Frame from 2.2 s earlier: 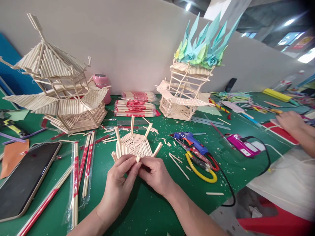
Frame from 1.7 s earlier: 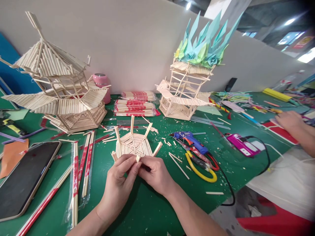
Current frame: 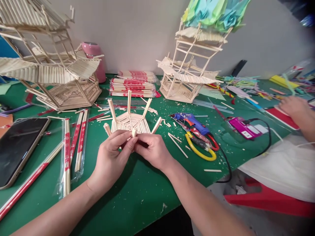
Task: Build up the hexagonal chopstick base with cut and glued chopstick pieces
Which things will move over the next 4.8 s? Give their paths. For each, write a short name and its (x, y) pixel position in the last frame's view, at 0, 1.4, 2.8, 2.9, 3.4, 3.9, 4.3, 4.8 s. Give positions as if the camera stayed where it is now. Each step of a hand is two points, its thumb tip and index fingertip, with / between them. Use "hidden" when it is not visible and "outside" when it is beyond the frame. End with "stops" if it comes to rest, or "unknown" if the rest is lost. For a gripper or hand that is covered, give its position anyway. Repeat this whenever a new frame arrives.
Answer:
left hand: (136, 139)/(139, 137) (127, 139)/(141, 132) (126, 139)/(137, 130) stops
right hand: (132, 143)/(130, 149) (130, 144)/(134, 151) stops

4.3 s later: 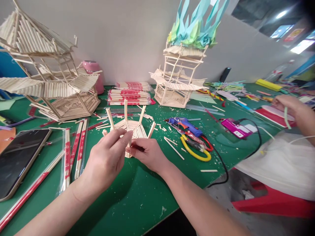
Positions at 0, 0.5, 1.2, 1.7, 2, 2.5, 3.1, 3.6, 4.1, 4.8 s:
left hand: (122, 142)/(133, 135) (122, 142)/(134, 134) (122, 142)/(133, 135) (122, 142)/(134, 134) (122, 142)/(133, 134) (122, 142)/(131, 133) (120, 140)/(131, 128) (144, 170)/(154, 158) (145, 162)/(153, 156) (110, 145)/(108, 144)
right hand: (127, 148)/(133, 156) (127, 148)/(132, 155) (127, 148)/(127, 147) (140, 141)/(132, 140) (128, 148)/(131, 154) (128, 147)/(137, 156) (128, 147)/(136, 157) (129, 147)/(132, 156) (129, 146)/(130, 155) (129, 145)/(129, 154)

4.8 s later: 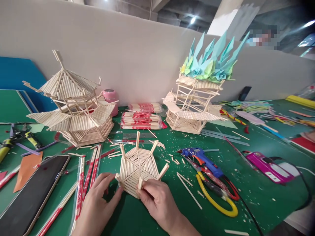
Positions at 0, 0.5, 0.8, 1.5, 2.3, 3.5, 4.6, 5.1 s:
left hand: (120, 184)/(118, 181) (125, 181)/(126, 184) (124, 179)/(126, 184) (112, 198)/(113, 198) (151, 218)/(158, 205) (135, 193)/(145, 175) stops

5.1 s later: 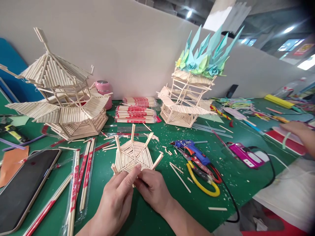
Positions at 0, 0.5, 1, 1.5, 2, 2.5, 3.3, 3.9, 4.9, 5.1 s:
left hand: (129, 181)/(141, 166) (129, 183)/(140, 166) (129, 182)/(140, 166) (130, 181)/(134, 162) (136, 177)/(138, 175) (136, 177)/(139, 177) stops

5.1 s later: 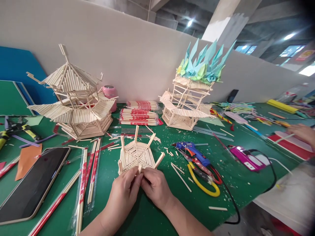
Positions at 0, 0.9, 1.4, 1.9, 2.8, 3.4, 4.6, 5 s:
left hand: (140, 175)/(142, 175) (134, 174)/(138, 167) (139, 176)/(140, 170) (140, 176)/(142, 175) stops
right hand: (139, 175)/(139, 184) (145, 173)/(136, 171) (139, 176)/(137, 180) stops

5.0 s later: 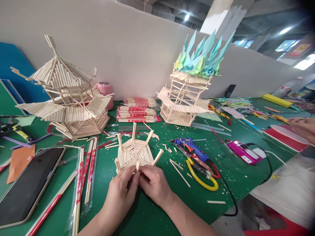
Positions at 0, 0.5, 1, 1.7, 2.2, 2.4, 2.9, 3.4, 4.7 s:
hexagonal chopstick base with upright posts: (135, 156) (135, 156) (135, 156) (135, 157) (136, 163) stops
left hand: (137, 174)/(140, 173) (137, 174)/(140, 173) (137, 174)/(140, 174) (137, 174)/(140, 172) (130, 195)/(130, 186) (127, 203)/(129, 196) (122, 198)/(118, 184) (123, 179)/(114, 160) (102, 158)/(107, 155)
right hand: (138, 173)/(136, 180) (138, 173)/(135, 179) (138, 173)/(136, 180) (138, 173)/(135, 179) (148, 174)/(141, 167) (160, 172)/(153, 178) (172, 161)/(171, 154) (163, 178)/(154, 165) (164, 184)/(159, 182)

